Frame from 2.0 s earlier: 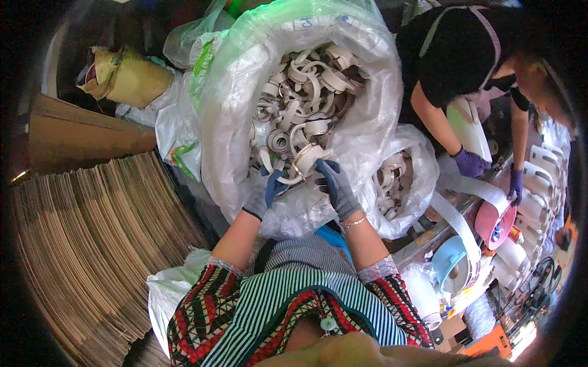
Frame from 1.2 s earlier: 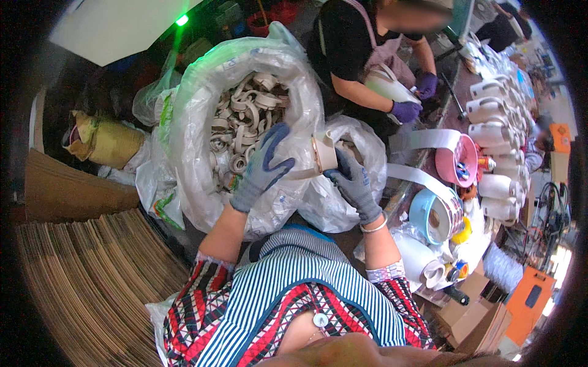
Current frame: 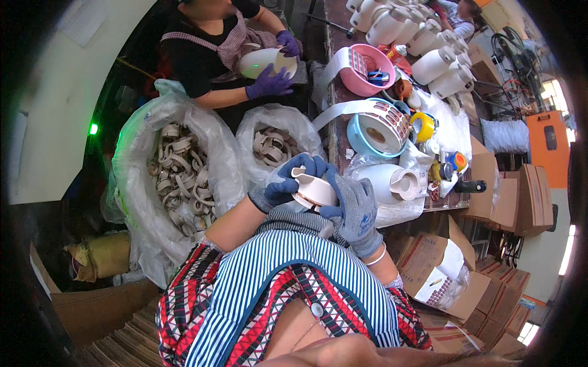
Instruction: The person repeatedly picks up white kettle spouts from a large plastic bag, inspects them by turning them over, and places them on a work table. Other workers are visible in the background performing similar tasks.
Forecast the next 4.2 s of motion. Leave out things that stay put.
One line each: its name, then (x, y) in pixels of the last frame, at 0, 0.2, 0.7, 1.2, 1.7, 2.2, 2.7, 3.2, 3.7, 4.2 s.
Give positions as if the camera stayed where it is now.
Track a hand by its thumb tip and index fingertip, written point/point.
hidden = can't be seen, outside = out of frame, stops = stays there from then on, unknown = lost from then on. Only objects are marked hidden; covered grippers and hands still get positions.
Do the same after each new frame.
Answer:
white kettle spout with handle: (313, 190) (322, 195) (334, 179) (312, 171) (313, 152) (309, 155) (294, 162) (298, 169) (286, 144) (306, 176)
thin copper-coloured ring: (311, 202) hidden hidden hidden hidden hidden hidden (310, 166) (290, 141) (307, 174)
left hand: (294, 186)/(306, 177) (306, 190)/(318, 179) (317, 179)/(326, 153) (284, 154)/(295, 139) (315, 180)/(290, 132) (311, 184)/(286, 135) (296, 181)/(282, 141) (297, 179)/(287, 136) (261, 143)/(287, 133) (294, 177)/(306, 160)
right hand: (319, 213)/(332, 175) (324, 222)/(341, 183) (323, 208)/(337, 172) (336, 197)/(343, 181) (323, 187)/(335, 180) (318, 190)/(329, 185) (310, 209)/(320, 195) (325, 205)/(326, 199) (316, 210)/(311, 201) (325, 171)/(329, 153)

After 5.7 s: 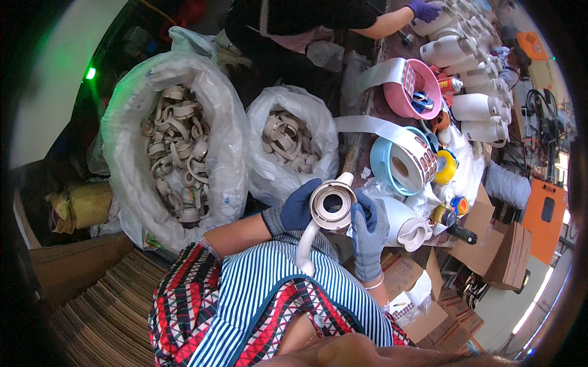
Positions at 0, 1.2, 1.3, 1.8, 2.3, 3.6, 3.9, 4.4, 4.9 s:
white kettle spout with handle: (331, 206) (334, 211) (333, 210) (331, 214) (331, 224) (335, 204) (312, 182) (323, 206) (328, 216)
thin copper-coloured ring: (333, 205) (335, 209) (334, 208) (333, 213) (332, 224) hidden (369, 213) (342, 219) (330, 216)
left hand: (330, 217)/(338, 192) (345, 228)/(347, 201) (343, 230)/(346, 200) (316, 190)/(340, 187) (315, 209)/(343, 199) (338, 223)/(343, 170) (297, 179)/(312, 149) (317, 209)/(329, 185) (325, 217)/(336, 184)
right hand: (354, 209)/(359, 194) (346, 220)/(367, 197) (346, 220)/(368, 198) (357, 222)/(365, 207) (355, 231)/(362, 217) (324, 242)/(350, 198) (365, 236)/(396, 202) (360, 238)/(368, 201) (346, 236)/(359, 205)

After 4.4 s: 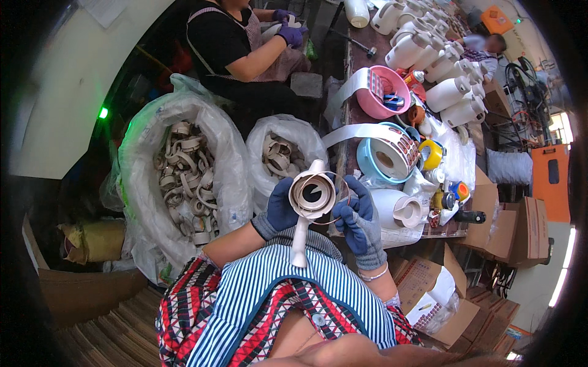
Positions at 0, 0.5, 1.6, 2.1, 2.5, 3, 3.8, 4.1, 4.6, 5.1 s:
white kettle spout with handle: (311, 195) (314, 201) (312, 207) (313, 210) (305, 209) (298, 200) (288, 182) (281, 182) (288, 191) (288, 191)
thin copper-coloured ring: (325, 197) (316, 200) (315, 207) (316, 207) (312, 207) (304, 202) (290, 177) hidden hidden hidden
left hand: (305, 197)/(313, 178) (311, 201)/(317, 172) (305, 192)/(318, 175) (302, 202)/(315, 176) (313, 219)/(309, 169) (298, 229)/(297, 169) (288, 195)/(272, 160) (282, 195)/(260, 167) (246, 223)/(238, 211) (211, 199)/(196, 194)
right hand: (343, 208)/(347, 180) (331, 212)/(342, 187) (336, 213)/(340, 189) (339, 223)/(340, 190) (330, 217)/(330, 192) (329, 211)/(324, 182) (311, 191)/(308, 168) (315, 206)/(318, 196) (314, 207)/(319, 201) (312, 205)/(318, 201)

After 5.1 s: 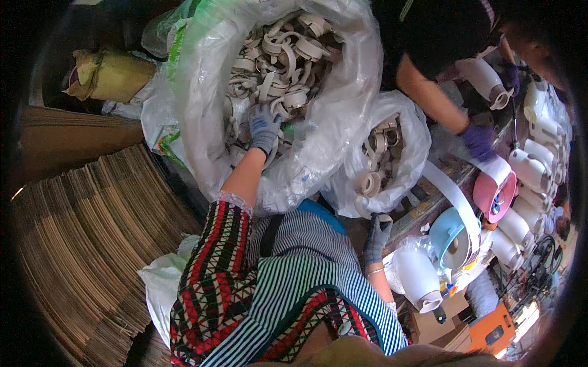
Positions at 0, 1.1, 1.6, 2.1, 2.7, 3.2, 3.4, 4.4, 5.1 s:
white kettle spout with handle: hidden (423, 259) (417, 281) (412, 281) (410, 281) (414, 272) (420, 268) stops
thin copper-coloured ring: hidden (425, 259) (418, 281) (413, 280) (411, 281) (415, 272) (421, 267) (448, 281) (437, 272)
left hand: (281, 119)/(267, 101) (422, 260)/(434, 236) (425, 271)/(429, 266) (420, 267)/(425, 266) (415, 266)/(420, 264) (412, 245)/(419, 255) (415, 239)/(423, 249) (420, 246)/(429, 254) (417, 256)/(426, 257)
right hand: (374, 215)/(380, 215) (437, 270)/(444, 247) (429, 294)/(433, 275) (428, 290)/(429, 273) (416, 293)/(427, 284) (426, 284)/(441, 280) (399, 289)/(421, 283) (439, 301)/(438, 293) (430, 292)/(432, 284)

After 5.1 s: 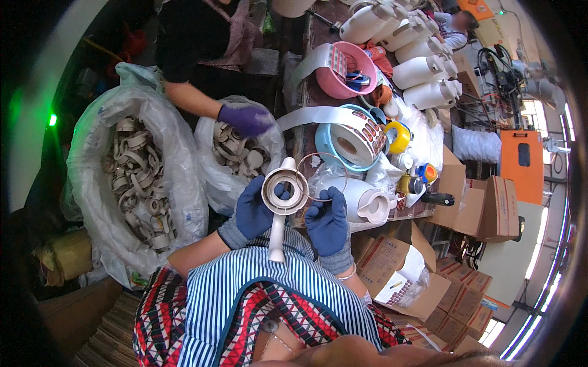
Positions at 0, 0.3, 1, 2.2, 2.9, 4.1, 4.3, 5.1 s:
white kettle spout with handle: (284, 193) (287, 194) (284, 195) (282, 203) (282, 202) (220, 169) (242, 150) hidden
thin copper-coloured ring: (321, 177) (287, 194) (285, 195) (283, 201) (280, 202) hidden hidden hidden
left hand: (261, 186)/(280, 179) (260, 187)/(278, 179) (250, 185)/(279, 176) (261, 200)/(276, 179) (264, 204)/(265, 174) (207, 177)/(185, 165) (172, 184)/(167, 180) (123, 170)/(117, 157)
right hand: (341, 198)/(332, 191) (310, 226)/(313, 212) (285, 236)/(276, 221) (311, 206)/(307, 186) (304, 202)/(298, 185) (240, 172)/(242, 169) (264, 169)/(265, 165) (250, 183)/(253, 180)

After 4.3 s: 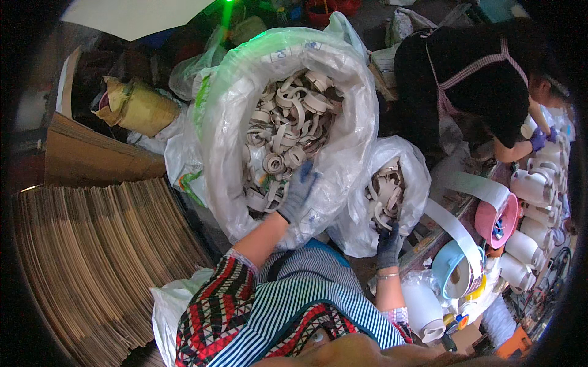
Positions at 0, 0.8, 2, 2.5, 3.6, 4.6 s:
white kettle spout with handle: hidden (296, 111) (414, 291) (424, 283) (422, 298) (417, 294)
left hand: (317, 174)/(312, 161) (280, 118)/(287, 103) (421, 295)/(422, 285) (408, 306)/(437, 291) (395, 313)/(425, 305) (395, 307)/(425, 281)
right hand: (390, 226)/(391, 222) (371, 227)/(373, 224) (418, 296)/(418, 285) (415, 275)/(428, 263) (427, 297)/(445, 291) (423, 302)/(439, 300)

